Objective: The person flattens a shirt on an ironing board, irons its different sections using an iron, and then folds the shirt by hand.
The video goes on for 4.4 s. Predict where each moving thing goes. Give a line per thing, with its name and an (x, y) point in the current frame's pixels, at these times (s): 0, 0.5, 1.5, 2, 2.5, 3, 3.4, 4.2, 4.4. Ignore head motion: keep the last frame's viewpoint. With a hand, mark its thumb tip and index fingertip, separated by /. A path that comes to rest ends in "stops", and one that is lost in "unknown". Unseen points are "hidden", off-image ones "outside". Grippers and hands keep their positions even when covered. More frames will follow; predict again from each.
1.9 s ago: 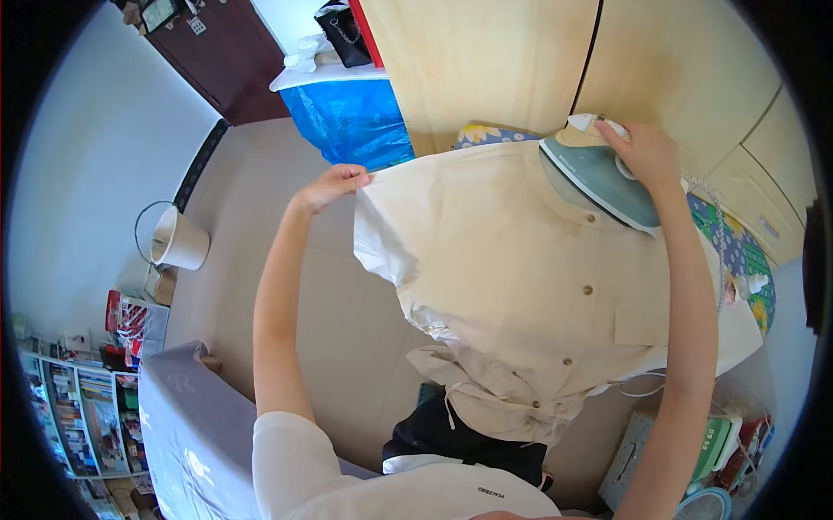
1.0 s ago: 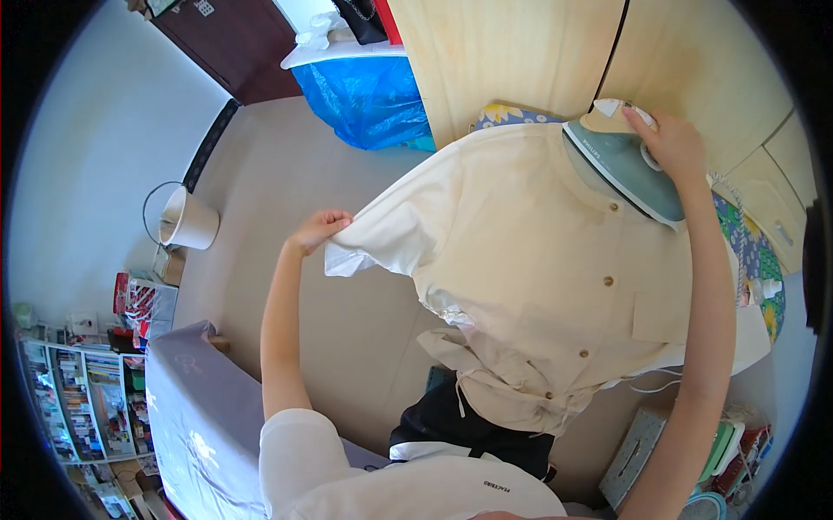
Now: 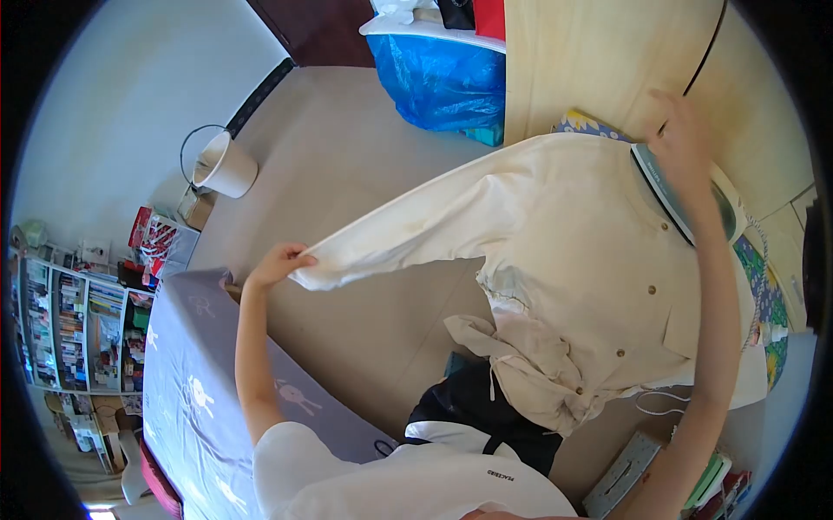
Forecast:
cream button-up shirt: (586, 273) (573, 260) (583, 264) (584, 289) (612, 279) (634, 278) stops
teal and cream steam iron: (683, 195) (683, 195) (683, 195) (683, 195) (683, 195) (683, 195) (681, 191) (730, 255) (731, 253)
left hand: (314, 263)/(315, 262) (256, 194)/(266, 199) (258, 169)/(263, 174) (257, 174)/(261, 179) (266, 174)/(270, 179) (490, 136)/(490, 130) (622, 199)/(624, 150) (631, 191)/(631, 147) (630, 192)/(629, 146)
right hand: (650, 121)/(654, 94) (510, 137)/(513, 131) (533, 128)/(538, 134) (522, 136)/(539, 111) (525, 153)/(540, 132) (526, 155)/(534, 133) (704, 188)/(703, 159) (742, 241)/(752, 231) (742, 236)/(752, 231)

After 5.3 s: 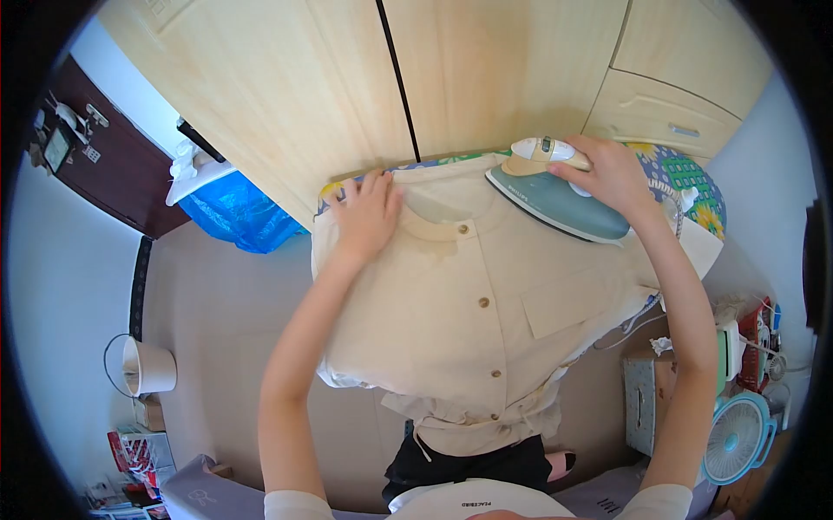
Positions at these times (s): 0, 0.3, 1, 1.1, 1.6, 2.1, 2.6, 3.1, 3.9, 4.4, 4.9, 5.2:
teal and cream steam iron: (557, 191) (556, 191) (558, 192) (558, 193) (499, 209) (449, 186) (445, 186) (441, 176) stops
left hand: (405, 201)/(380, 169) (390, 174)/(389, 173) (384, 170)/(384, 167) (386, 173)/(386, 169) (388, 169)/(386, 168) (383, 170)/(384, 169) (353, 212)/(342, 214) (378, 188)/(364, 186) (376, 180)/(371, 182) (369, 183)/(355, 178) (349, 189)/(333, 205) (340, 205)/(329, 215)
right hand: (556, 167)/(566, 148) (556, 167)/(566, 148) (557, 168)/(568, 149) (556, 168)/(568, 149) (490, 191)/(494, 153) (443, 179)/(442, 146) (433, 173)/(440, 137) (423, 157)/(440, 128) (423, 150)/(447, 130) (421, 153)/(444, 126) stops

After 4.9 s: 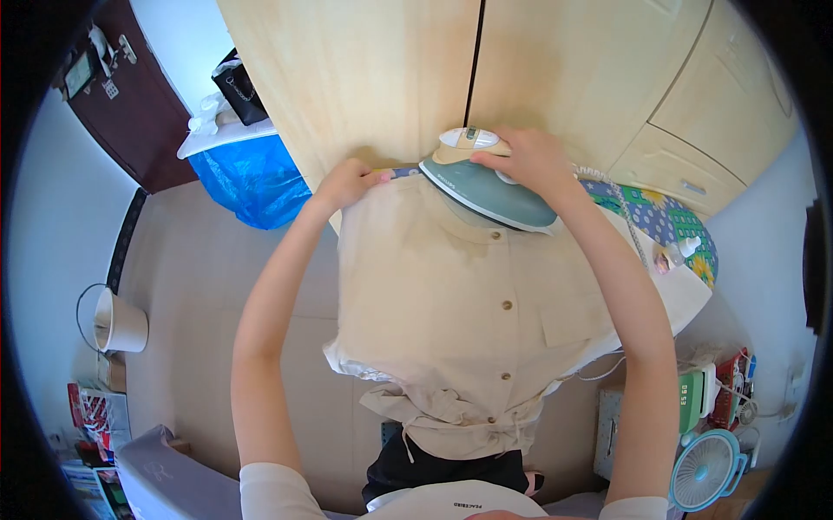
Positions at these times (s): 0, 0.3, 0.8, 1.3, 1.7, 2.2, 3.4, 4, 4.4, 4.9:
cream button-up shirt: (482, 303) (480, 303) (481, 303) (477, 305) (478, 304) (482, 305) (483, 315) (505, 317) (507, 318) (508, 311)
teal and cream steam iron: (487, 185) (484, 184) (479, 186) (478, 187) (480, 187) (483, 178) (466, 233) stops
left hand: (387, 178)/(365, 190) (378, 191)/(361, 199) (373, 193)/(357, 195) (421, 234)/(392, 185) (398, 226)/(364, 183) (407, 241)/(361, 181) (356, 232)/(346, 199) (342, 205)/(346, 216) (335, 196)/(333, 207) (344, 183)/(341, 193)
right hand: (475, 159)/(497, 142) (474, 161)/(495, 140) (478, 167)/(491, 141) (473, 165)/(490, 138) (475, 164)/(491, 140) (464, 146)/(494, 135) (547, 157)/(543, 153) (606, 209)/(610, 211) (612, 212)/(616, 217) (617, 209)/(621, 213)

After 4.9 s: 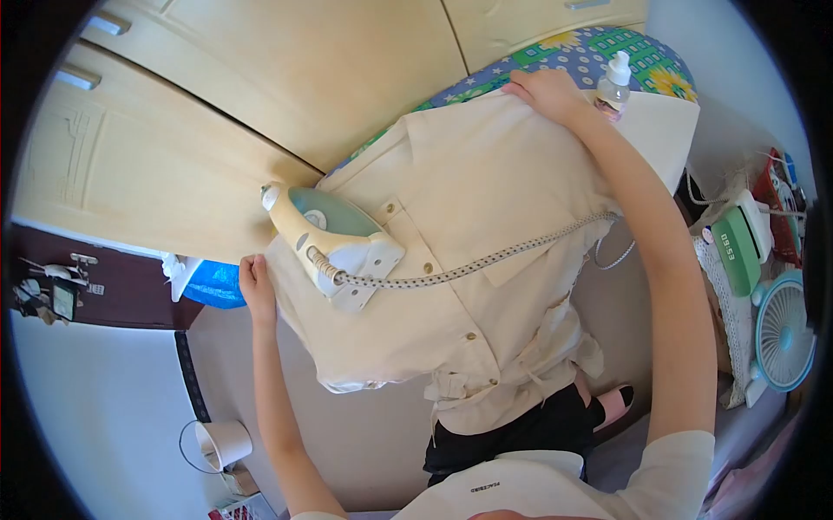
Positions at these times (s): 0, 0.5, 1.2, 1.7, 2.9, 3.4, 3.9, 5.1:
cream button-up shirt: (449, 273) (447, 268) (482, 257) (470, 262) (456, 261) (465, 249) (469, 251) (460, 256)
small clear spray bottle: (613, 88) (613, 88) (613, 88) (613, 88) (613, 88) (613, 88) (613, 88) (622, 72)
left hand: (258, 258)/(263, 264) (274, 263)/(290, 255) (293, 295)/(306, 288) (290, 298)/(301, 284) (270, 332)/(279, 321) (267, 331)/(277, 321) (242, 332)/(247, 335) (247, 302)/(243, 298)
right hand: (505, 90)/(519, 87) (504, 91)/(519, 91) (507, 90)/(521, 92) (499, 97)/(515, 96) (493, 90)/(508, 85) (499, 82)/(513, 76) (692, 97)/(689, 94) (624, 91)/(625, 63)

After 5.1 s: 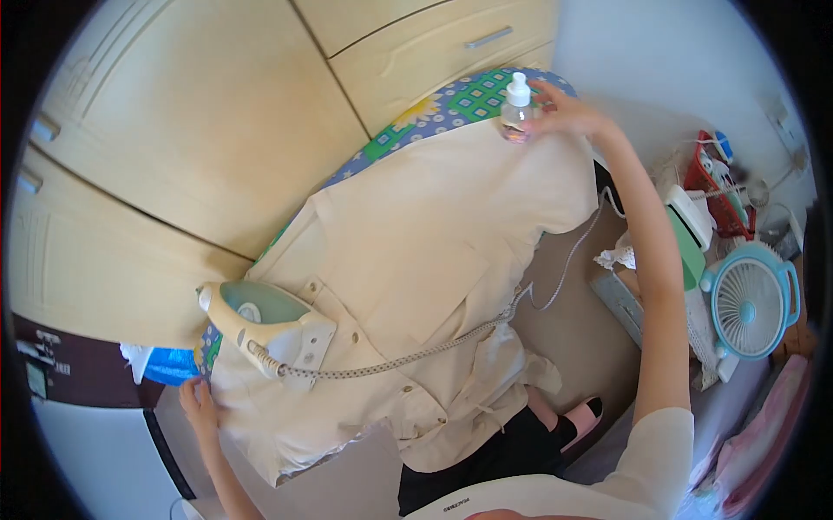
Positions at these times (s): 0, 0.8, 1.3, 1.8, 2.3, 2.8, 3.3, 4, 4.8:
cream button-up shirt: (391, 318) (401, 328) (391, 340) (383, 319) (373, 317) (378, 320) (380, 317) (393, 330) (386, 323)
teal and cream steam iron: (268, 329) (268, 329) (268, 329) (242, 281) (236, 271) (253, 273) (228, 249) (261, 323) (272, 328)
small clear spray bottle: (517, 110) (349, 171) (363, 169) stops
left hand: (201, 385)/(197, 381) (227, 335)/(222, 342) (231, 356)/(219, 341) (248, 357)/(231, 340) (257, 366)/(201, 344) (266, 379)/(206, 349) (254, 376)/(214, 351) (249, 373)/(229, 350) (230, 328)/(223, 334)
right hand: (524, 129)/(525, 97) (350, 204)/(360, 168) (251, 241)/(258, 171) (214, 278)/(203, 247) (220, 259)/(204, 253) (236, 254)/(216, 256) (210, 221)/(191, 211) (214, 314)/(225, 279) (307, 278)/(324, 267)

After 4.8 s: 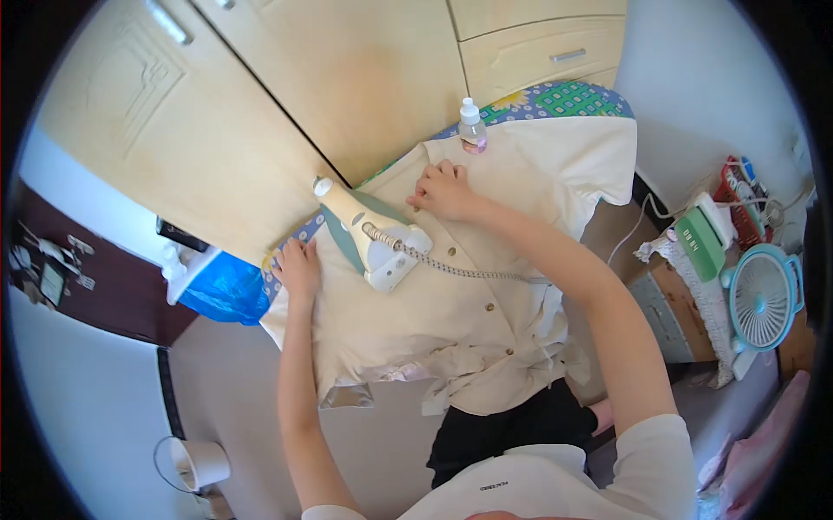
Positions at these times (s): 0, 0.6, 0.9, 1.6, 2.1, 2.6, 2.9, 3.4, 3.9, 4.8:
cream button-up shirt: (449, 279) (436, 286) (452, 286) (460, 285) (476, 294) (483, 388) (464, 377) (479, 321) (479, 286) (453, 299)
left hand: (312, 244)/(301, 250) (304, 246)/(296, 242) (340, 282)/(323, 251) (438, 413)/(426, 386) (424, 385)/(424, 380) outside (564, 474)/(601, 439) (549, 470)/(567, 434) (544, 451)/(561, 428) (549, 457)/(564, 426)
right hand: (409, 204)/(422, 201) (416, 202)/(418, 187) (449, 228)/(441, 196) (574, 360)/(568, 364) (641, 330)/(634, 317) (616, 489)/(621, 473) outside/(500, 510) (629, 373)/(619, 370) (560, 397)/(558, 396) (563, 374)/(563, 374)

